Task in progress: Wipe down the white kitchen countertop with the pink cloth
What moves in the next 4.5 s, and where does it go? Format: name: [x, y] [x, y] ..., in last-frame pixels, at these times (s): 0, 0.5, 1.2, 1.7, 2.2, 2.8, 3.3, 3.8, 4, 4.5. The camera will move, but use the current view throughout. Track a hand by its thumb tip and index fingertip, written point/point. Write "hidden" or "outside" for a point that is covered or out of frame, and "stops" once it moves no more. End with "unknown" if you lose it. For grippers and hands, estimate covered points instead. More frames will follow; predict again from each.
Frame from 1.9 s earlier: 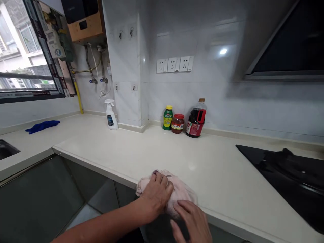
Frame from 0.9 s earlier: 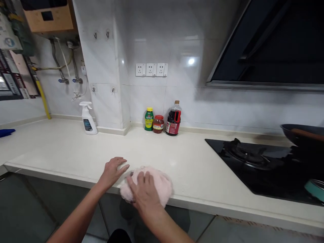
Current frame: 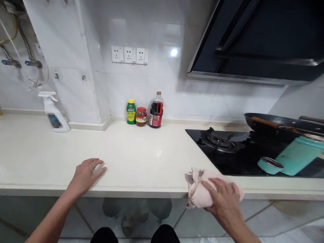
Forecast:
pink cloth: [210, 188] [180, 186] [199, 184] [216, 187] [203, 172] [198, 163] [182, 140] [146, 137] [129, 136] [95, 152]
right hand: [200, 193]/[202, 181] [172, 200]/[167, 179] [200, 200]/[191, 177] [223, 193]/[213, 178] [207, 166]/[205, 162] [185, 161]/[192, 152] [171, 138]/[177, 133] [137, 137]/[143, 130] [120, 137]/[127, 130] [91, 162]/[88, 151]

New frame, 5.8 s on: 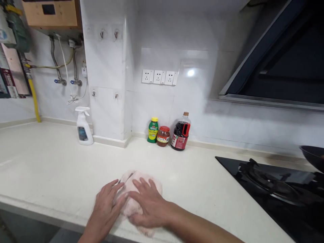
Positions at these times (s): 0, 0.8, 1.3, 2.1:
pink cloth: [140, 198] [226, 202] [155, 212] outside
right hand: [131, 222]/[129, 192] [222, 206]/[225, 194] [148, 237]/[145, 210] outside/[266, 236]

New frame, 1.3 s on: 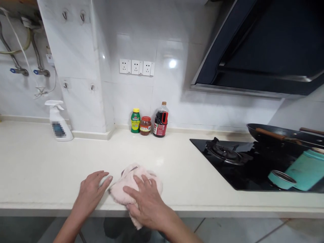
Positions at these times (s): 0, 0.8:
pink cloth: [135, 188] [224, 194]
right hand: [129, 206]/[126, 188] [214, 198]/[215, 189]

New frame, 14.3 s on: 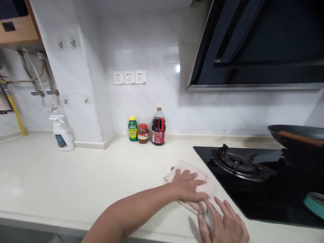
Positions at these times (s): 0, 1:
pink cloth: [190, 184] [143, 226]
left hand: [212, 200]/[206, 183] outside/[157, 213]
right hand: [202, 217]/[208, 201] [168, 225]/[167, 210]

